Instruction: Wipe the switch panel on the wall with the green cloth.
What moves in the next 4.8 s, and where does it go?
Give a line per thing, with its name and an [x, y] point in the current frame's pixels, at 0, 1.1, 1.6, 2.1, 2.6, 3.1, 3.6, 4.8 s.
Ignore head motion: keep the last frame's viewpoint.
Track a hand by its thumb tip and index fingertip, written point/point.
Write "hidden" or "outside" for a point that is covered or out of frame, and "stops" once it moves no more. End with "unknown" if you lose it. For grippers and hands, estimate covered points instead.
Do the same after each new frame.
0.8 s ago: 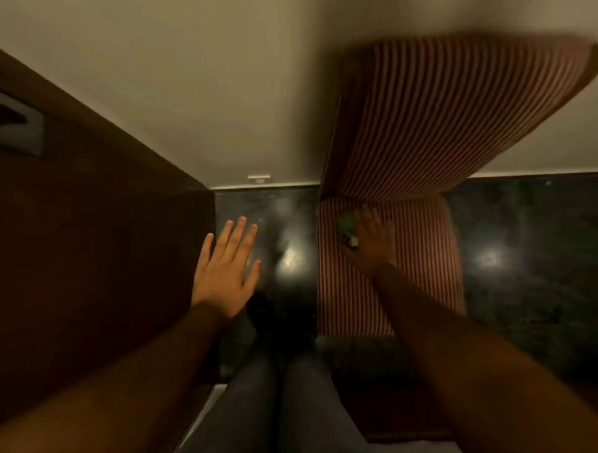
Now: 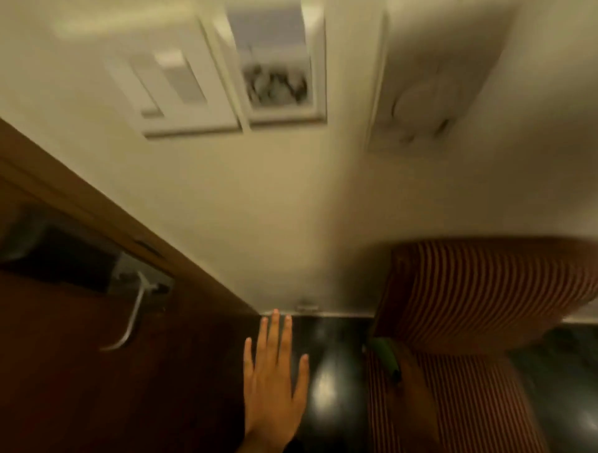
green cloth: [385, 358] [288, 146] [298, 153] [295, 147] [285, 138] [272, 135] [269, 134] [247, 137]
left hand: [302, 353]/[283, 313] outside outside outside outside outside outside outside
right hand: [386, 373]/[390, 342] [279, 170]/[292, 132] [292, 172]/[305, 132] [283, 157]/[299, 126] [274, 148]/[287, 117] [263, 143]/[271, 110] [261, 147]/[267, 111] [256, 152]/[234, 97]

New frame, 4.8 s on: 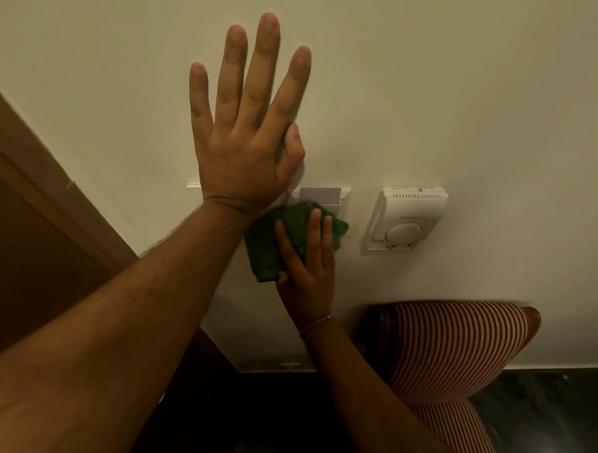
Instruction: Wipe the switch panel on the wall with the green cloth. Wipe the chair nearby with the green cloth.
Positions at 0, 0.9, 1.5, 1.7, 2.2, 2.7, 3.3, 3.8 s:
green cloth: [289, 238] [306, 240] [277, 245] [310, 243] [308, 244] [308, 242] [430, 262] [449, 379]
left hand: [276, 112]/[270, 49] [274, 110]/[271, 50] [276, 111]/[268, 50] [272, 111]/[265, 49] [278, 116]/[276, 52] [274, 115]/[268, 50] [285, 121]/[286, 37] [357, 381]/[352, 338]
right hand: [290, 245]/[287, 217] [284, 246]/[306, 216] [261, 254]/[269, 224] [291, 250]/[311, 220] [292, 248]/[303, 221] [292, 245]/[300, 220] [396, 267]/[451, 224] [447, 403]/[459, 366]

